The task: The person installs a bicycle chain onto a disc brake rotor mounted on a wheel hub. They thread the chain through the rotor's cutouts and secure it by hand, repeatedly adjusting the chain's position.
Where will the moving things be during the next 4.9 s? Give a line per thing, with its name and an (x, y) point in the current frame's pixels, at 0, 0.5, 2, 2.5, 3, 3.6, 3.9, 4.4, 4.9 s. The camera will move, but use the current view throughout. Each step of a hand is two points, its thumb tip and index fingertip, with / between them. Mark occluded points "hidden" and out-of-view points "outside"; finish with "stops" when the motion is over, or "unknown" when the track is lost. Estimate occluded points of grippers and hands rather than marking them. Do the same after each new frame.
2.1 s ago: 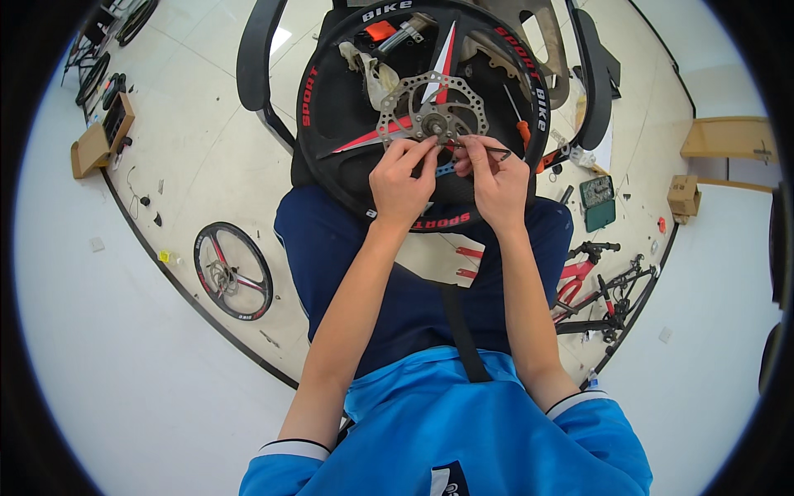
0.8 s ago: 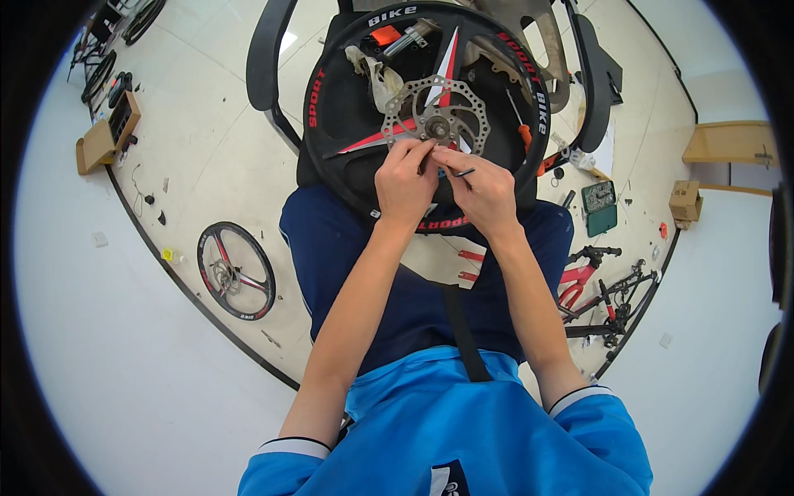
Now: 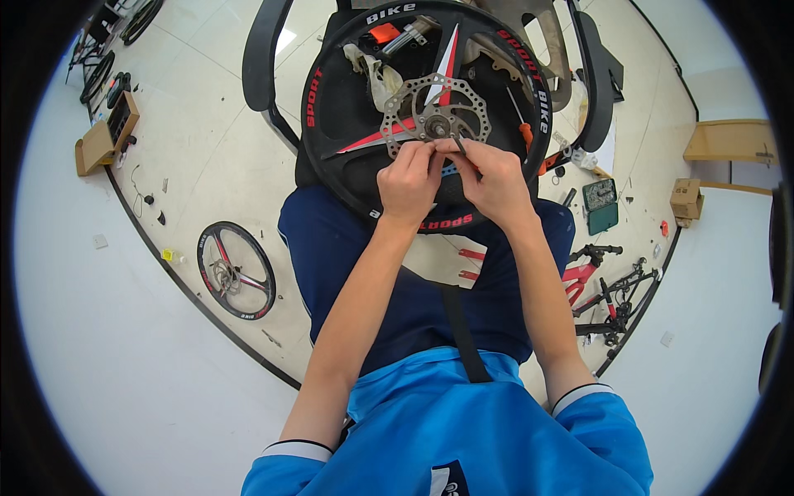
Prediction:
black L-shaped hex key: (459, 146) (489, 158) (499, 165) (501, 173) (498, 174) (480, 145) (479, 143) (465, 153) (462, 156)
right hand: (454, 159)/(445, 144) (465, 160)/(461, 147) (476, 167)/(474, 155) (479, 175)/(477, 164) (476, 177)/(474, 166) (458, 149)/(456, 137) (459, 147)/(458, 135) (447, 151)/(446, 140) (447, 153)/(452, 147)

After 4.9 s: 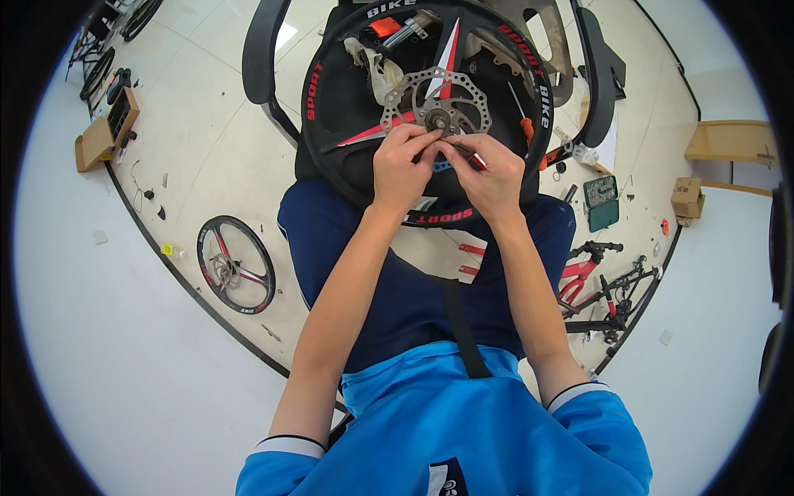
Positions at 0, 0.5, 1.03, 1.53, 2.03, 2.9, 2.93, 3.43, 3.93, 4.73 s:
black L-shaped hex key: (463, 150) (463, 150) (452, 163) (448, 164) (451, 173) (451, 159) (453, 155) (461, 156) (463, 163) (467, 151)

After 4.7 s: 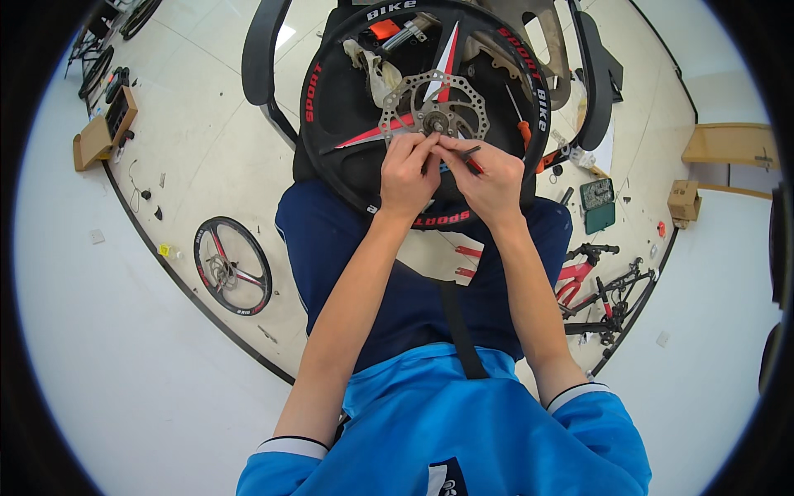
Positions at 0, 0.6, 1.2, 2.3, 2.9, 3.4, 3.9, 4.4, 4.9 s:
black L-shaped hex key: (465, 154) (466, 164) (454, 161) (462, 154) (455, 158) (455, 166) (451, 165) (453, 165) (468, 167)

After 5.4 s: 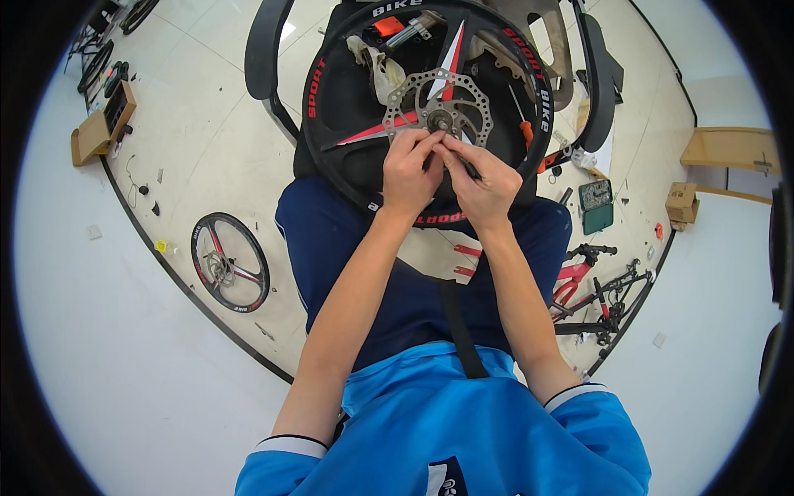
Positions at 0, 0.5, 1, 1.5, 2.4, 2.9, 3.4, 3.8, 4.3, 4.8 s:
black L-shaped hex key: (466, 165) (476, 164) (469, 158) (471, 152) (448, 143) (445, 142) (448, 140) (448, 135) (465, 149) (438, 167)
right hand: (440, 149)/(450, 138) (455, 179)/(446, 145) (452, 178)/(455, 160) (444, 148)/(454, 155) (455, 149)/(454, 140) (454, 150)/(456, 144) (458, 151)/(456, 146) (456, 147)/(463, 141) (475, 158)/(483, 152) (435, 175)/(438, 194)

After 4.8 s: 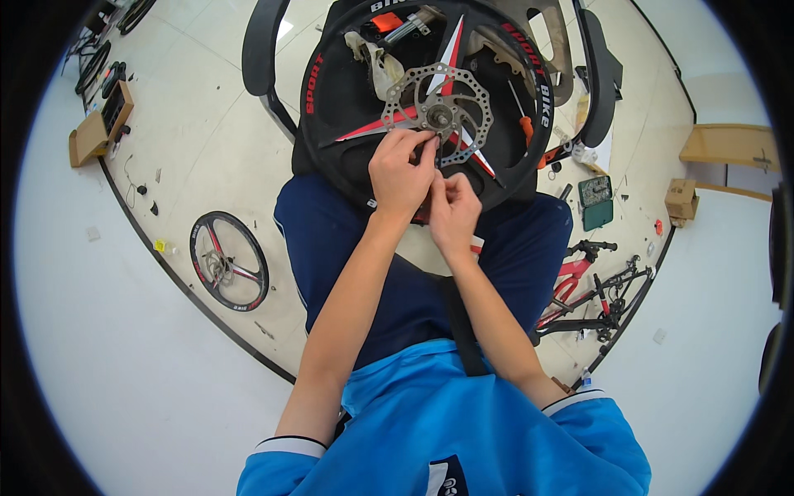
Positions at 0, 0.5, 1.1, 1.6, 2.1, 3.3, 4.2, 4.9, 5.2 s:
black L-shaped hex key: (437, 162) (415, 144) (400, 121) (445, 81) hidden (500, 148) (470, 107) (468, 153) (425, 169)
left hand: (431, 140)/(430, 132) (390, 163)/(386, 156) (390, 115)/(380, 103) (446, 88)/(441, 73) (441, 135)/(442, 121) (447, 174)/(451, 164) (440, 143)/(440, 133) (436, 143)/(440, 132) (428, 140)/(433, 129)
right hand: (434, 171)/(437, 190) (408, 149)/(396, 167) (422, 140)/(398, 141) (442, 188)/(422, 192) (453, 179)/(440, 179) (491, 157)/(484, 148) (469, 100)/(467, 103) (485, 168)/(487, 174) (403, 188)/(395, 192)

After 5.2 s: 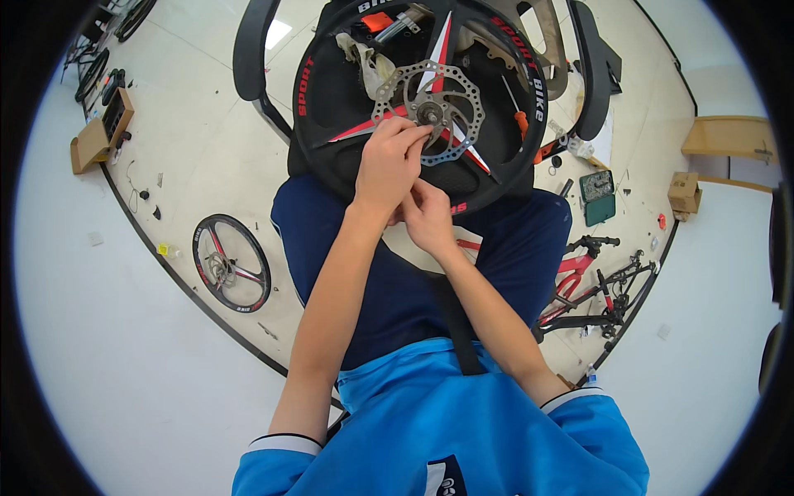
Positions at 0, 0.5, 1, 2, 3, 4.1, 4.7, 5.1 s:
black L-shaped hex key: (419, 167) (384, 137) (433, 178) (467, 131) (462, 149) (449, 175) (449, 174) (446, 150)
left hand: (421, 139)/(426, 127) (401, 135)/(399, 124) (421, 146)/(416, 145) (433, 138)/(431, 131) (428, 139)/(428, 131) (437, 173)/(448, 154) (438, 172)/(447, 154) (439, 152)/(434, 137)
right hand: (398, 187)/(391, 191) (367, 158)/(360, 153) (432, 196)/(441, 200) (491, 135)/(507, 143) (475, 170)/(479, 173) (434, 162)/(437, 147) (440, 156)/(440, 140) (436, 146)/(437, 130)

